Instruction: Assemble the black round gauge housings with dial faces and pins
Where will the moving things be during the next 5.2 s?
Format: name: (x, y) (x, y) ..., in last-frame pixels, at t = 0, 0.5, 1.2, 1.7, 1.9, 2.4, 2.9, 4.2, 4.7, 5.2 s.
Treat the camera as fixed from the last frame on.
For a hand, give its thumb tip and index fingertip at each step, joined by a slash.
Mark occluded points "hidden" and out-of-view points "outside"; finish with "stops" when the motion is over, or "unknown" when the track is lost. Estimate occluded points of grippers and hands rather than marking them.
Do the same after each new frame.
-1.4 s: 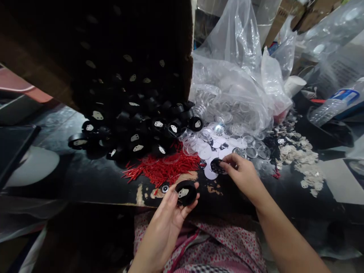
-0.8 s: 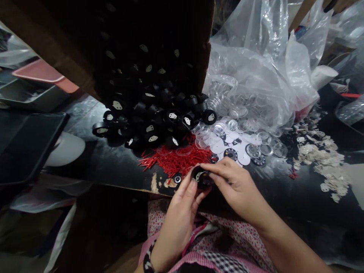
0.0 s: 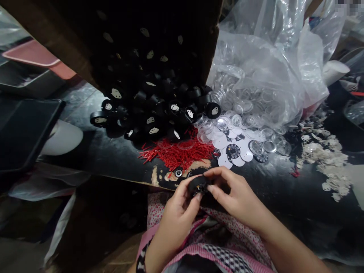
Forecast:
black round gauge housing: (197, 185) (180, 174) (193, 170) (193, 175) (198, 169) (202, 173) (202, 180) (202, 179) (204, 182) (207, 186)
black printed dial face: (199, 189) (180, 175) (194, 170) (194, 176) (199, 169) (204, 175) hidden hidden hidden hidden
left hand: (200, 189)/(199, 177) (183, 173)/(184, 165) (195, 171)/(199, 162) (190, 177)/(188, 162) (196, 172)/(192, 158) (206, 179)/(203, 170) (204, 184)/(204, 172) (199, 193)/(213, 169) unknown
right hand: (212, 182)/(206, 176) (210, 160)/(212, 162) (212, 171)/(208, 171) (212, 173)/(214, 176) (211, 175)/(210, 179) (214, 177)/(212, 184) (212, 183)/(219, 194) unknown

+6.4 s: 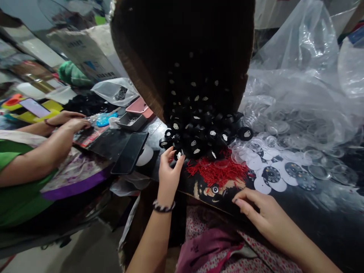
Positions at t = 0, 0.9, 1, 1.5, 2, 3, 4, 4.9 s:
black round gauge housing: (178, 155) (238, 188) (239, 186) (242, 197) (218, 195) (232, 188) (234, 196) (246, 193)
black printed dial face: hidden (260, 189) (254, 191) (243, 198) (217, 196) (232, 189) hidden (242, 195)
left hand: (183, 158)/(173, 148) (227, 183)/(236, 181) (230, 184)/(235, 178) (245, 201)/(241, 186) (219, 196)/(216, 188) (232, 190)/(229, 179) (233, 204)/(234, 189) (237, 195)/(235, 184)
right hand: (237, 197)/(232, 203) (263, 182)/(258, 182) (258, 184)/(254, 185) (250, 195)/(251, 191) (238, 181)/(239, 182) (242, 192)/(238, 197) (244, 201)/(251, 214) (288, 176)/(281, 176)

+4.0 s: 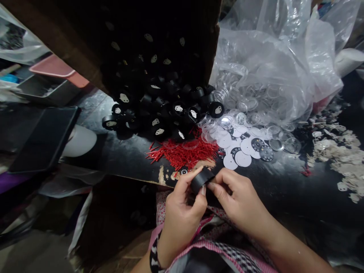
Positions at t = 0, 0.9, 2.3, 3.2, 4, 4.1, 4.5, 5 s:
black round gauge housing: (201, 180) (211, 175) (222, 170) (223, 168) (223, 158) (196, 182) hidden hidden
black round gauge housing: (160, 132) (160, 132) (160, 132) (160, 132) (160, 132) (160, 132) (160, 132) (171, 157)
clear round lens cover: hidden hidden (225, 169) (226, 167) (224, 156) hidden hidden hidden
left hand: (202, 187)/(203, 171) (206, 176)/(206, 165) (225, 173)/(225, 156) (226, 165)/(226, 151) (221, 164)/(221, 150) (194, 187)/(196, 171) (146, 151)/(141, 139) (174, 152)/(168, 148)
right hand: (212, 182)/(218, 194) (254, 152)/(249, 153) (228, 146)/(226, 163) (233, 159)/(220, 157) (223, 153)/(221, 152) (227, 154)/(221, 151) (222, 163)/(216, 171) (224, 169)/(222, 169)

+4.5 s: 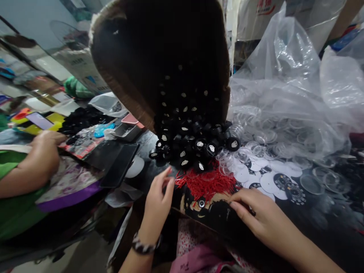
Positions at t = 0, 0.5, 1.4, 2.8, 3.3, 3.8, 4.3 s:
black round gauge housing: (184, 163) (191, 188) (224, 206) (220, 207) (226, 213) (217, 223) (209, 206)
black printed dial face: hidden hidden (274, 180) (239, 207) (228, 216) (219, 225) (209, 206)
left hand: (173, 180)/(171, 169) (193, 185)/(189, 179) (218, 197)/(226, 195) (211, 201)/(219, 196) (221, 213)/(226, 198) (219, 225)/(218, 210) (210, 205)/(213, 197)
right hand: (234, 202)/(229, 210) (240, 207)/(237, 207) (271, 184)/(271, 173) (246, 207)/(236, 202) (233, 207)/(233, 210) (232, 218)/(225, 213) (236, 189)/(237, 192)

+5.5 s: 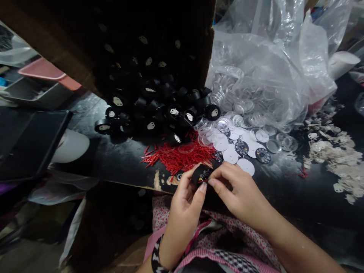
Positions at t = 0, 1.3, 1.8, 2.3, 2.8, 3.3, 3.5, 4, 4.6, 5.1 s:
black round gauge housing: (201, 175) (207, 177) (219, 181) (208, 177) (207, 186) hidden hidden hidden hidden hidden
black round gauge housing: (176, 139) (176, 139) (176, 139) (176, 139) (176, 139) (176, 139) (173, 136) (183, 175) (199, 177) (208, 175)
black printed dial face: (203, 177) (210, 179) (220, 182) hidden hidden hidden hidden hidden hidden hidden
black printed dial face: hidden hidden hidden hidden hidden hidden hidden (248, 162) (228, 170) (217, 177)
red pointer pin: hidden (213, 178) (219, 182) hidden hidden hidden hidden hidden hidden hidden
clear round lens cover: hidden hidden (262, 134) (211, 177) hidden hidden hidden hidden hidden hidden
left hand: (205, 180)/(204, 170) (206, 180)/(204, 171) (210, 179)/(211, 172) (204, 170)/(211, 164) (216, 183)/(216, 171) (147, 174)/(147, 161) (181, 137)/(167, 123) (178, 169)/(181, 165) (196, 180)/(195, 163) (204, 175)/(206, 166)
right hand: (213, 179)/(212, 186) (220, 179)/(220, 180) (252, 137)/(255, 130) (222, 175)/(207, 166) (210, 161)/(213, 180) (201, 176)/(199, 185) (236, 174)/(231, 183) (251, 161)/(251, 158) (232, 167)/(226, 157) (226, 171)/(220, 170)

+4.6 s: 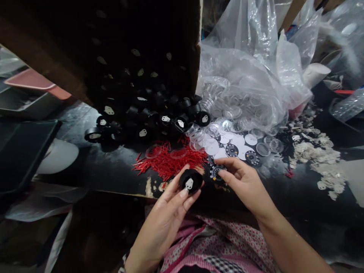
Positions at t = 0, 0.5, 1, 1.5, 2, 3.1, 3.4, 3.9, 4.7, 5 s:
black round gauge housing: (191, 182) (200, 179) (202, 187) (189, 189) (180, 179) (191, 185) (191, 182) (198, 179) (208, 177) (199, 181)
black printed dial face: (217, 173) (206, 180) (204, 190) (189, 189) (180, 179) (189, 182) (192, 183) (198, 181) (208, 176) hidden
red pointer pin: hidden hidden hidden hidden hidden hidden (192, 185) (202, 177) (209, 176) hidden
clear round lens cover: hidden hidden hidden hidden hidden hidden hidden hidden (214, 164) (200, 180)
left hand: (187, 185)/(187, 168) (194, 179)/(197, 170) (205, 189)/(203, 175) (187, 186)/(187, 178) (180, 179)/(186, 172) (194, 188)/(192, 178) (193, 185)/(194, 173) (198, 181)/(197, 171) (200, 175)/(208, 171) (197, 176)/(203, 171)
right hand: (220, 170)/(215, 160) (215, 174)/(209, 174) (209, 180)/(213, 179) (211, 162)/(210, 162) (201, 179)/(198, 179) (200, 187)/(204, 197) (201, 186)/(199, 190) (206, 180)/(206, 181) (219, 166)/(216, 157) (207, 178)/(196, 172)

